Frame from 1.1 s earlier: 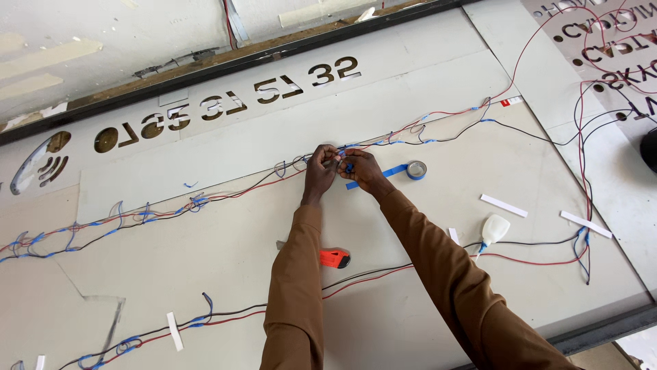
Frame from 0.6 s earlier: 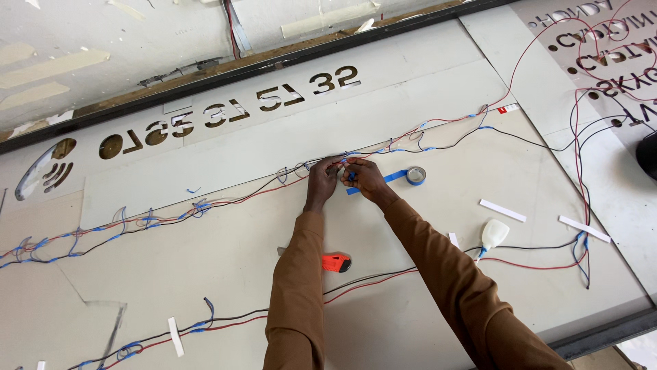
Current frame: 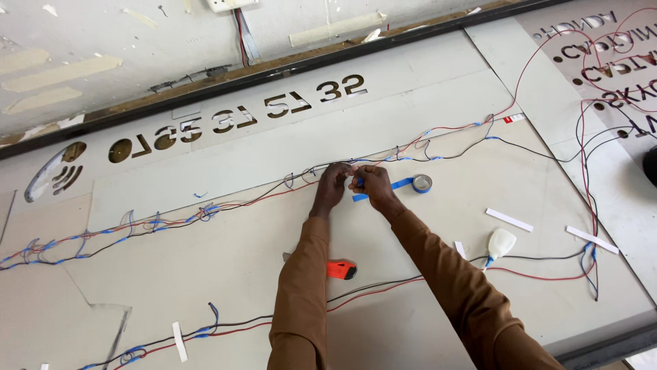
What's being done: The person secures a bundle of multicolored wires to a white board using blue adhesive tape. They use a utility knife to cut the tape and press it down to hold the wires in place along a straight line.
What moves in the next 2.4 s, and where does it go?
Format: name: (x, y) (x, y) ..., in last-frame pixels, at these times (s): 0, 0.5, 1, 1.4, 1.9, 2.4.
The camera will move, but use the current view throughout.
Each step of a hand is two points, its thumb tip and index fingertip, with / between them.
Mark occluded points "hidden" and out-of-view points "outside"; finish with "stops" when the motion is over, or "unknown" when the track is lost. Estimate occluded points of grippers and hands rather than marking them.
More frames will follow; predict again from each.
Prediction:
short piece of blue tape: (359, 183) (354, 166) (352, 162) (350, 160) (359, 177) (357, 181)
left hand: (354, 168)/(361, 165) (362, 169)/(359, 169) (366, 176)/(362, 173) (357, 172)/(362, 171) (363, 174)/(365, 173) (362, 166)/(363, 172)
right hand: (346, 164)/(346, 172) (353, 131)/(343, 144) (349, 167)/(345, 165) (351, 171)/(347, 172) (361, 169)/(351, 159) (360, 180)/(346, 162)

